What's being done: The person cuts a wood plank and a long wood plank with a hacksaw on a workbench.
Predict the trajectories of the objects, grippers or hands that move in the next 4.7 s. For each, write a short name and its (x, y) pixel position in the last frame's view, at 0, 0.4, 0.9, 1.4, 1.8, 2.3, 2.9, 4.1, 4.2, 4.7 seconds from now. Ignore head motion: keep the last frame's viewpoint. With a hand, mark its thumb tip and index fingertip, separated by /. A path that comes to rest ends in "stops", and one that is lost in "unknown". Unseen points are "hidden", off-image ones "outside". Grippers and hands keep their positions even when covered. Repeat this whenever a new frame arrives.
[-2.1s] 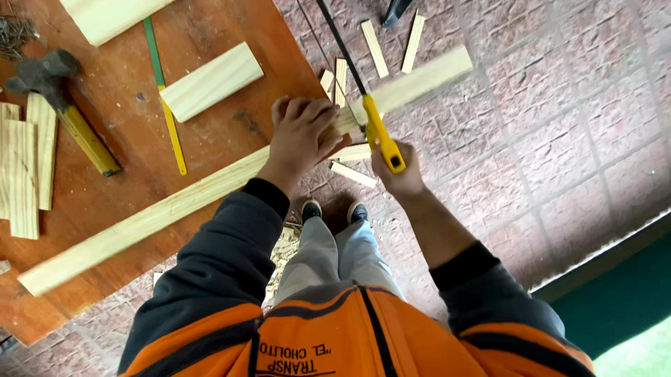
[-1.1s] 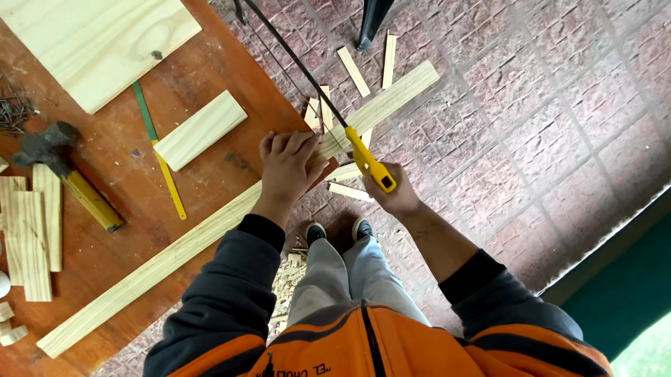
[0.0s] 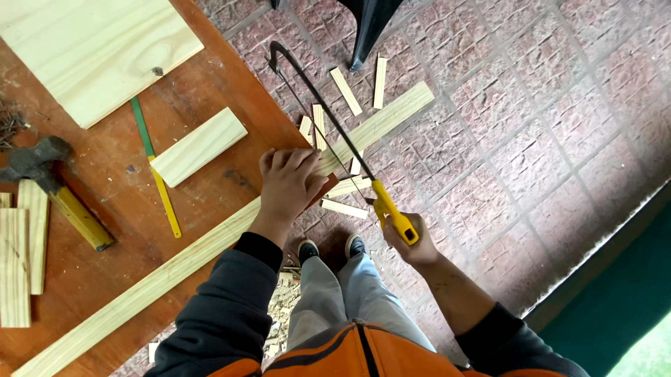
hacksaw with yellow handle: (347, 141) (341, 138) (346, 138) (326, 108) (333, 123) (339, 101) (353, 111) (349, 136) (350, 132) (295, 90)
long narrow wood plank: (225, 232) (233, 229) (235, 227) (235, 225) (240, 221) (243, 221) (245, 217) (227, 232) (226, 231) (231, 227)
left hand: (321, 180)/(318, 154) (322, 177)/(317, 150) (321, 178)/(316, 151) (321, 177)/(315, 150) (321, 176)/(314, 151) (314, 174)/(309, 154) (310, 167)/(305, 157) (320, 174)/(315, 149) stops
right hand: (381, 229)/(386, 241) (380, 221)/(388, 235) (385, 220)/(389, 231) (360, 188)/(367, 201) (371, 205)/(378, 215) (379, 191)/(387, 203) (389, 199)/(397, 206) (401, 197)/(407, 195) (397, 188)/(406, 193) (311, 129)/(319, 125)

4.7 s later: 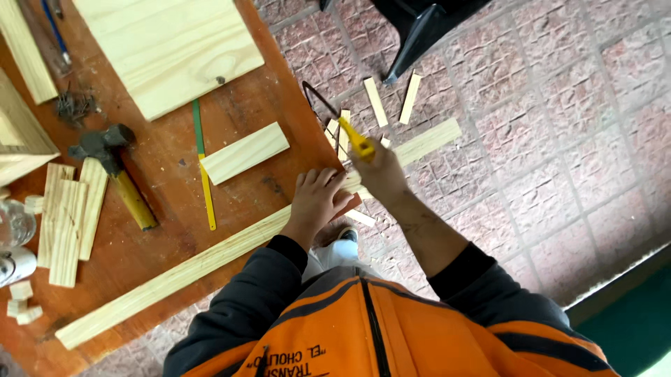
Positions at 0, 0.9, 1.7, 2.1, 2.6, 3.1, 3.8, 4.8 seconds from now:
hacksaw with yellow handle: (342, 121) (372, 167) (381, 179) (370, 166) (351, 132) (389, 194) (355, 153) (400, 201)
long narrow wood plank: (262, 231) (261, 234) (265, 232) (268, 231) (272, 226) (270, 228) (270, 230) (282, 224)
right hand: (350, 159)/(358, 155) (392, 223)/(402, 226) (408, 249)/(413, 256) (396, 231)/(399, 237) (372, 199)/(375, 196) (421, 263)/(421, 269) (384, 227)/(386, 220) (432, 264)/(436, 267)

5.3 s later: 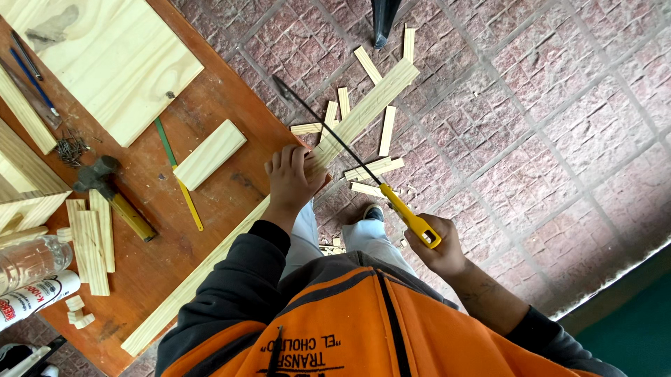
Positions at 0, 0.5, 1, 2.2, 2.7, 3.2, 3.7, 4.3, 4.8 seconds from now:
hacksaw with yellow handle: (360, 162) (348, 170) (310, 144) (321, 141) (313, 133) (304, 123) (319, 113) (320, 125) (320, 110)
long narrow wood plank: (261, 213) (264, 209) (266, 203) (264, 202) (265, 200) (262, 203) (259, 208) (254, 218) (250, 220)
left hand: (323, 169)/(307, 153) (327, 169)/(312, 153) (327, 164)/(310, 158) (328, 168)/(312, 155) (327, 163)/(311, 152) (324, 160)/(310, 153) (328, 162)/(310, 150) (318, 156)/(303, 147) (322, 156)/(307, 147)
right hand: (407, 230)/(408, 237) (399, 228)/(401, 228) (360, 207)/(364, 198) (367, 207)/(369, 202) (358, 195)/(361, 199) (352, 188)/(356, 184) (355, 178)/(358, 186) (375, 188)/(381, 200) (366, 181)/(372, 191)

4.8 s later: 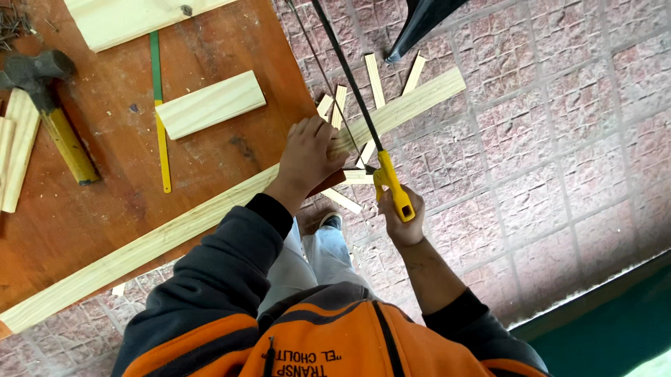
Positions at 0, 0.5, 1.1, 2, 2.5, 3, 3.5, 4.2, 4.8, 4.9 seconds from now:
hacksaw with yellow handle: (361, 104) (353, 103) (366, 123) (356, 99) (378, 127) (339, 62) (372, 109) (337, 67) (393, 160) (388, 142)
long narrow wood plank: (237, 198) (228, 199) (229, 196) (248, 180) (262, 177) (258, 180) (251, 185) (264, 179) (254, 188) (255, 187)
right hand: (384, 196)/(384, 207) (378, 192)/(379, 206) (394, 213)/(394, 226) (379, 189)/(380, 192) (406, 211)/(414, 182) (349, 107)/(356, 84) (404, 184)/(411, 158) (359, 135)/(367, 115) (434, 254)/(446, 228) (422, 218)/(430, 196)

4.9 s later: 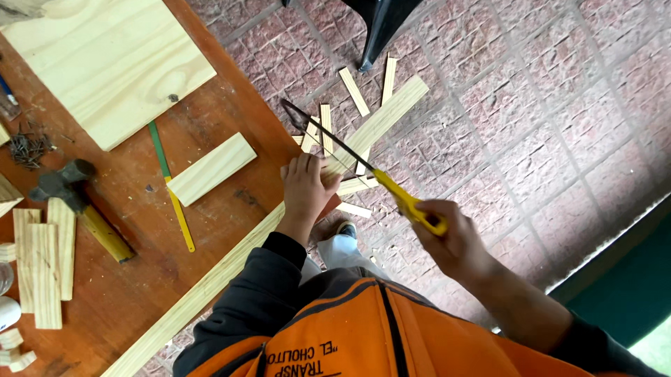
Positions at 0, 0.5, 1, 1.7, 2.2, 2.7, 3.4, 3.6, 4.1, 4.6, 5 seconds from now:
hacksaw with yellow handle: (368, 167) (310, 121) (374, 188) (358, 169) (355, 162) (360, 168) (340, 164) (361, 167) (382, 187) (374, 178) (337, 126)
long narrow wood plank: (265, 229) (271, 223) (265, 231) (265, 225) (252, 229) (249, 231) (260, 230) (260, 220) (246, 222) (249, 220) (253, 216)
right hand: (413, 224)/(416, 204) (346, 175)/(348, 157) (422, 249)/(440, 261) (400, 232)/(402, 238) (390, 230)/(389, 240) (390, 235)/(389, 242) (388, 230)/(388, 232) (393, 255)/(394, 255) (405, 266)/(405, 274) (405, 252)/(405, 259) (370, 204)/(375, 212)

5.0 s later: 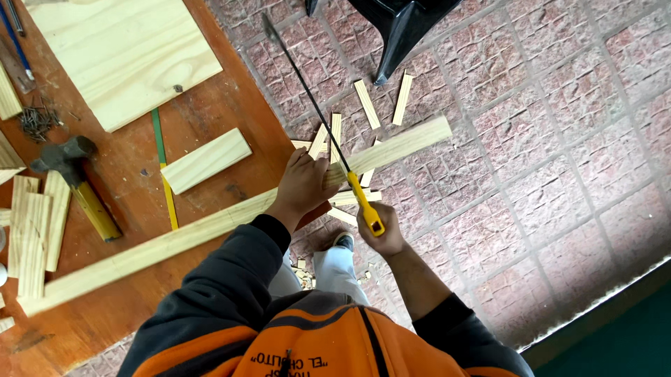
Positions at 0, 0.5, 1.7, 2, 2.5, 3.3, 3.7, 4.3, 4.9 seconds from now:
hacksaw with yellow handle: (331, 135) (366, 186) (363, 158) (351, 146) (325, 112) (366, 154) (363, 160) (340, 134) (385, 151)
long narrow wood plank: (239, 215) (246, 210) (244, 208) (238, 213) (244, 211) (249, 241) (248, 246) (248, 230) (233, 238)
left hand: (338, 186)/(323, 170) (334, 180)/(327, 167) (335, 180)/(323, 170) (333, 176)/(322, 171) (336, 180)/(325, 168) (340, 215)/(349, 205) (338, 214)/(348, 207) (341, 189)/(334, 176) (325, 202)/(314, 186)
right hand: (356, 217)/(360, 225) (389, 270)/(391, 279) (396, 232)/(398, 204) (381, 208)/(382, 183) (342, 157)/(347, 137) (374, 212)/(382, 187) (365, 192)/(376, 177) (349, 171)/(355, 152) (409, 220)/(421, 189)

